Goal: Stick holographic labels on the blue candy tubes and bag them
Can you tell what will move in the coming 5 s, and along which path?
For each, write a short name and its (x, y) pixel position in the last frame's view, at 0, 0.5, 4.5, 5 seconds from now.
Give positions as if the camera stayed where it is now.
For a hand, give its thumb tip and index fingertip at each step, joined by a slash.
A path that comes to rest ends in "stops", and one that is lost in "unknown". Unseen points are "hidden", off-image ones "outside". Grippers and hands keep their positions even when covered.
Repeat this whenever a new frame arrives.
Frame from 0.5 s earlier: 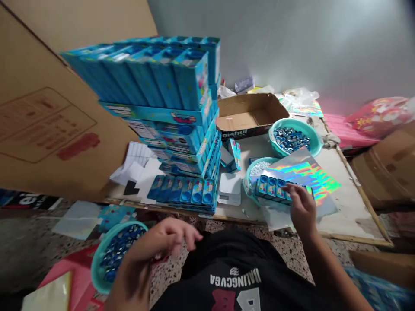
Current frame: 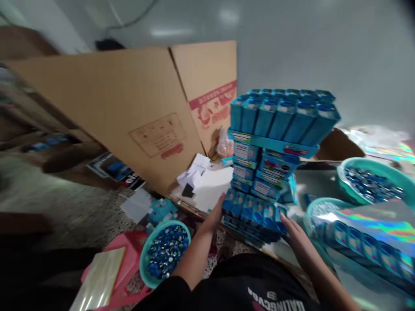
tray of blue candy tubes: (254, 212) (245, 221) (203, 185) (203, 185)
tray of blue candy tubes: (250, 231) (250, 231) (226, 226) (196, 181)
left hand: (224, 189)/(235, 193) (211, 215)/(218, 203) (195, 214)/(210, 215) unknown
right hand: (281, 213)/(276, 212) (259, 223)/(258, 212) (251, 219)/(247, 223) (214, 162)/(213, 165)

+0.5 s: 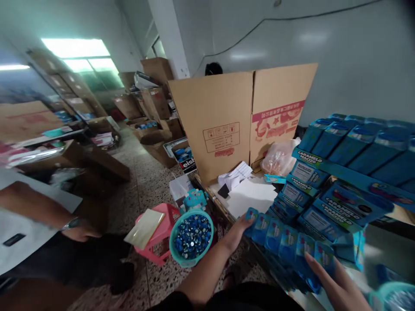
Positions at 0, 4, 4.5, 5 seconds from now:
tray of blue candy tubes: (287, 244) (243, 191) stops
tray of blue candy tubes: (279, 268) (256, 240) (237, 185) (245, 182)
left hand: (253, 219)/(260, 212) (229, 214)/(242, 222) unknown
right hand: (306, 254)/(304, 243) (289, 247)/(281, 250) (260, 174)/(257, 176) (258, 166)/(256, 167)

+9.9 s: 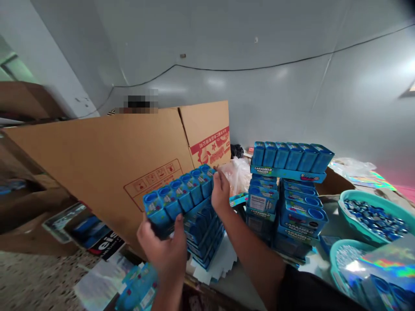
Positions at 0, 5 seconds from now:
tray of blue candy tubes: (386, 295) (390, 305)
right hand: (217, 173)/(211, 171) outside

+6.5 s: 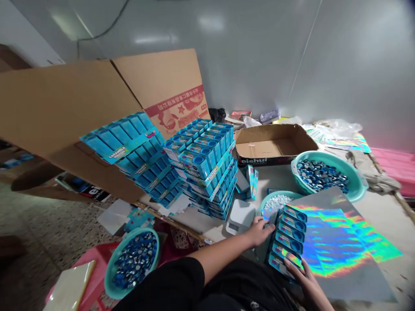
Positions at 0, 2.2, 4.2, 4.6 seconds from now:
tray of blue candy tubes: (288, 241) (221, 253) (198, 221) (200, 231)
right hand: (287, 254)/(295, 255) (222, 283)/(222, 267) (200, 220)/(200, 224) (199, 242)/(202, 243)

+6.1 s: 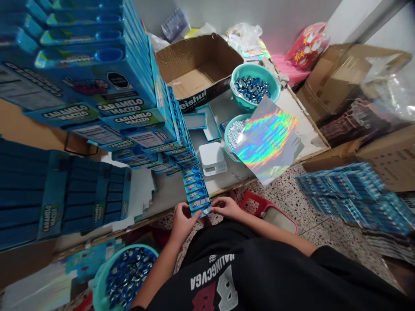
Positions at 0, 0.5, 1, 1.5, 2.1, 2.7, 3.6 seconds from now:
holographic sheet: (266, 138) (266, 138) (267, 143) (284, 132) (269, 121) (289, 116) (370, 89)
clear plastic bags: hidden hidden (280, 166) (279, 167) (272, 155) (249, 150) (258, 142)
left hand: (200, 210)/(189, 207) (199, 210)/(192, 202) (184, 195)/(182, 193) (253, 158)/(241, 155) (258, 127)/(244, 121) (242, 140)/(236, 133) (238, 145)/(230, 143)
right hand: (210, 210)/(211, 209) (209, 212)/(213, 211) (274, 174)/(269, 177) (303, 178)/(292, 171) (301, 145)/(303, 149) (300, 133)/(301, 130) (369, 93)/(374, 91)

